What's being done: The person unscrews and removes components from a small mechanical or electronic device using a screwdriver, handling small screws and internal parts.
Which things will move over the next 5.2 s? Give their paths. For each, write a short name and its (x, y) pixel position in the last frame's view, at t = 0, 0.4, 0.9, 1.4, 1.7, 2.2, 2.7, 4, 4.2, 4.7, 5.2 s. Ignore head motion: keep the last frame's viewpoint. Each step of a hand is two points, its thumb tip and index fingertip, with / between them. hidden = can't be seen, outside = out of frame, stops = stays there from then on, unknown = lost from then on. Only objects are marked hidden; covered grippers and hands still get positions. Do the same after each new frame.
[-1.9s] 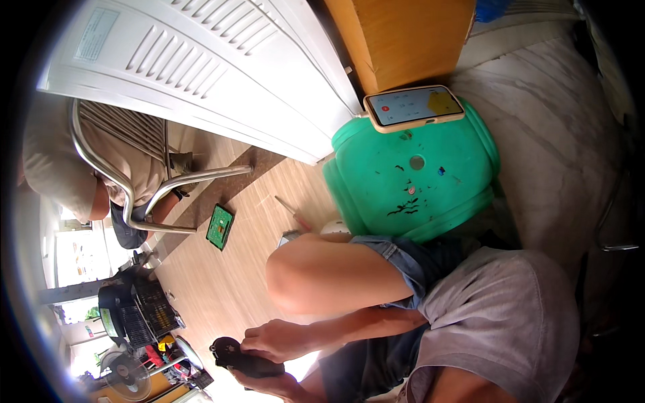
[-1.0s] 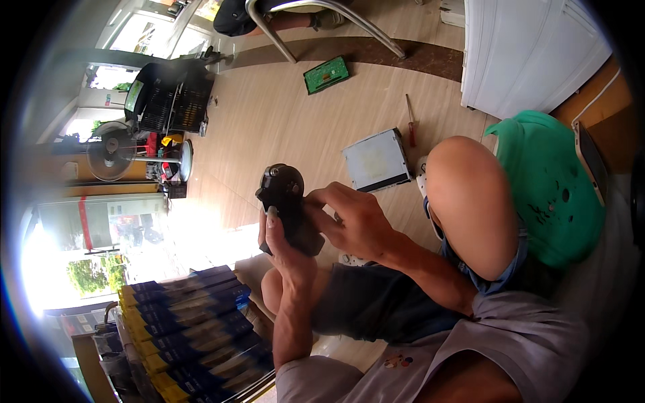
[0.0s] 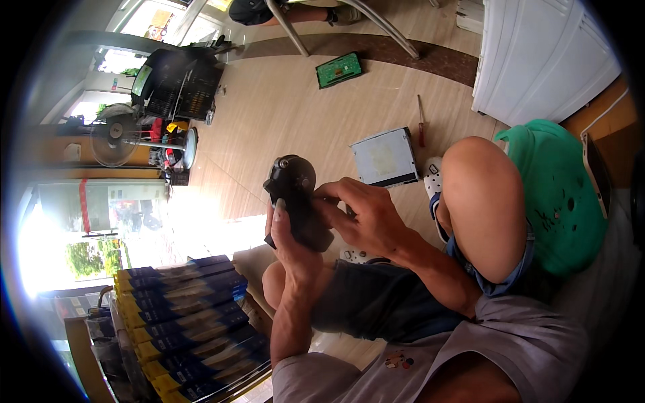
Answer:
black gear motor assembly: (297, 201) (301, 201) (319, 202) (321, 202) (319, 201) (309, 210) (311, 209) (310, 209) (310, 209) (310, 208) (301, 211)
green-handled screwdriver: hidden (364, 195) (369, 189) (370, 189) (368, 184) (367, 176) (367, 167) (364, 169) (364, 168) (365, 166) (359, 177)
left hand: (270, 209)/(296, 185) (282, 207)/(306, 189) (321, 213)/(320, 186) (326, 214)/(317, 184) (313, 206)/(323, 185) (282, 201)/(312, 189) (287, 202)/(317, 191) (286, 202)/(316, 189) (286, 203)/(316, 190) (288, 201)/(316, 189) (289, 209)/(299, 190)
right hand: (321, 205)/(322, 194) (330, 188)/(333, 179) (334, 178)/(342, 172) (339, 176)/(345, 173) (344, 175)/(347, 161) (350, 165)/(355, 142) (364, 170)/(361, 138) (362, 170)/(359, 147) (366, 168)/(359, 146) (365, 157)/(364, 157) (351, 172)/(354, 167)

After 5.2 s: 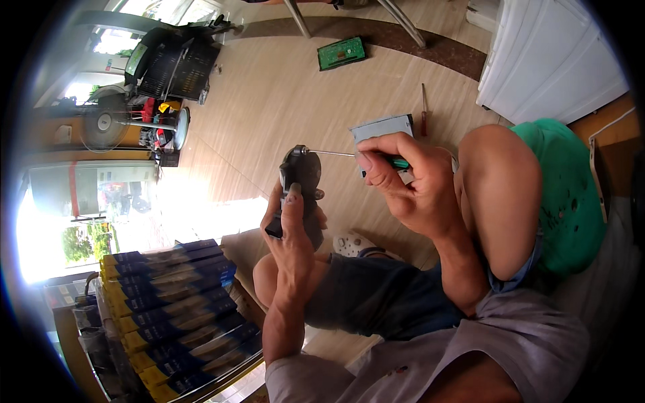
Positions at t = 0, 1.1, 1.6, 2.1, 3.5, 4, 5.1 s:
black gear motor assembly: (301, 193) (300, 190) (302, 191) (303, 191) (315, 188) (320, 187) (324, 187)
green-handled screwdriver: (371, 158) (367, 156) (369, 157) (372, 157) (388, 161) (382, 167) (388, 171)
left hand: (290, 190)/(300, 171) (293, 189)/(298, 168) (293, 190)/(299, 166) (295, 189)/(301, 166) (313, 192)/(315, 169) (325, 193)/(319, 166) (327, 195)/(321, 168)
right hand: (363, 152)/(366, 147) (374, 150)/(378, 128) (380, 148)/(382, 130) (377, 151)/(385, 131) (351, 146)/(355, 146) (345, 156)/(349, 152) (345, 158)/(352, 147)

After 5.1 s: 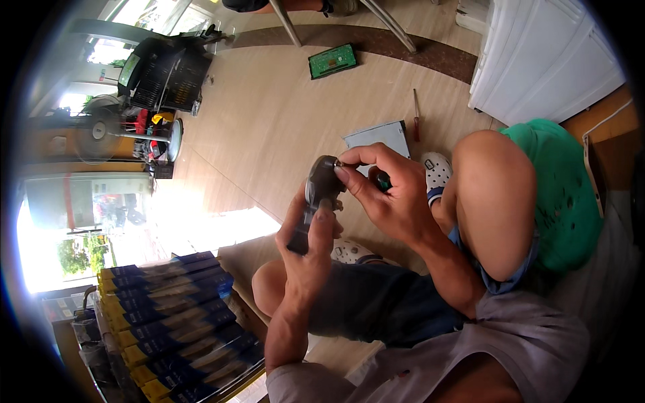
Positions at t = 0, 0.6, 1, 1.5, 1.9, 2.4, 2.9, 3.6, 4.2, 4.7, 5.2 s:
left hand: (323, 207)/(316, 179) (308, 210)/(323, 179) (270, 215)/(329, 179) (273, 206)/(329, 181) (278, 209)/(329, 180) stops

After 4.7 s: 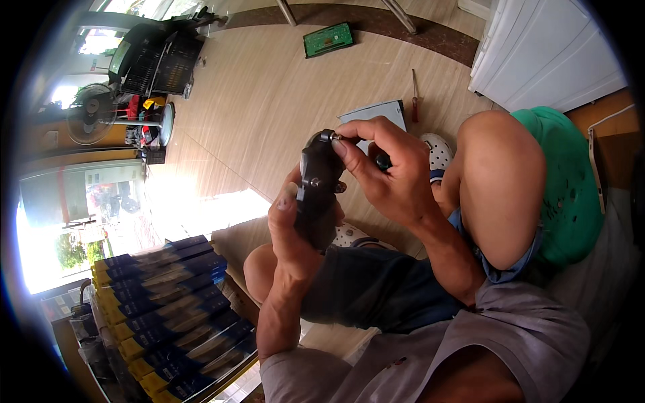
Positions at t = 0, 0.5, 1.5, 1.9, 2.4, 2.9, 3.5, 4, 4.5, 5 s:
green-handled screwdriver: (382, 159) (384, 160) (378, 160) (380, 161) (382, 163) (359, 192) stops
left hand: (272, 191)/(320, 160) (270, 193)/(318, 161) (268, 192)/(317, 161) (274, 193)/(318, 161) (269, 193)/(315, 162) (273, 184)/(310, 161) (280, 184)/(312, 162) stops
right hand: (338, 144)/(342, 131) (336, 146)/(340, 130) (339, 145)/(337, 128) (337, 143)/(343, 134) (333, 145)/(347, 141) (316, 182)/(322, 171) (315, 183)/(324, 167) (319, 184)/(315, 170) (318, 181)/(330, 172) (320, 185)/(320, 169)

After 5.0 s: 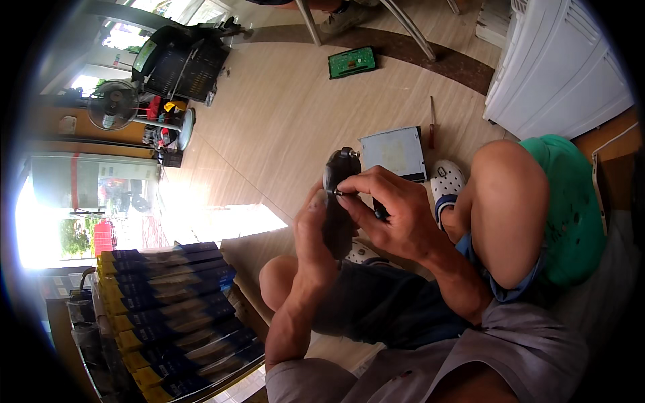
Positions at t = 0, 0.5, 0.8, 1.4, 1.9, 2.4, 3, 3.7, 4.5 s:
black gear motor assembly: (339, 204) (340, 203) (341, 205) (301, 208) (308, 204) (340, 202) (358, 177) (359, 181) (339, 204)
green-handled screwdriver: (380, 210) (382, 207) (381, 209) (335, 216) (341, 206) (377, 204) (405, 199) (401, 192) (382, 210)
left hand: (313, 197)/(338, 175) (314, 200)/(341, 179) (314, 201)/(343, 178) (274, 202)/(303, 186) (276, 198)/(307, 183) (319, 199)/(337, 180) (341, 184)/(356, 161) (337, 185)/(356, 166) (308, 194)/(342, 185)
right hand: (346, 200)/(348, 186) (344, 202)/(353, 188) (344, 200)/(350, 188) (314, 208)/(318, 189) (325, 200)/(328, 190) (342, 198)/(347, 188) (364, 182)/(364, 175) (359, 181)/(370, 181) (350, 196)/(349, 185)

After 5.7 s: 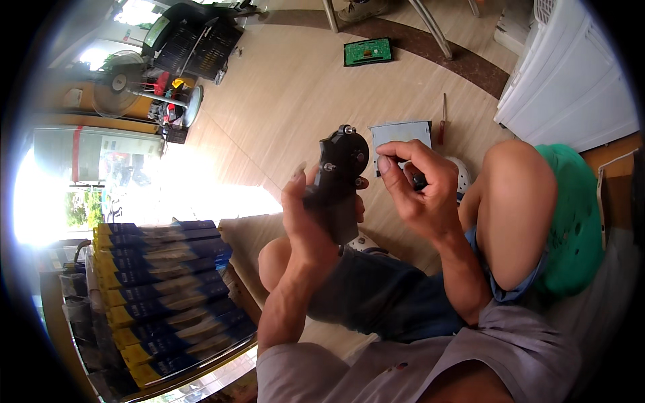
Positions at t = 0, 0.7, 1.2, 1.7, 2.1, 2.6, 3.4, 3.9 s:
green-handled screwdriver: (416, 180) (394, 195) (385, 192) (391, 187) (396, 197) (400, 186) (402, 190) (399, 193)
left hand: (296, 169)/(349, 157) (291, 178)/(342, 166) (289, 173)/(340, 168) (307, 171)/(346, 165) (307, 176)/(349, 165) (312, 173)/(356, 161) (305, 171)/(352, 156) (304, 171)/(350, 159)
right hand: (385, 161)/(384, 149) (359, 184)/(364, 176) (357, 184)/(357, 170) (363, 179)/(366, 171) (368, 185)/(366, 173) (366, 178)/(376, 168) (368, 178)/(373, 165) (371, 183)/(369, 171)

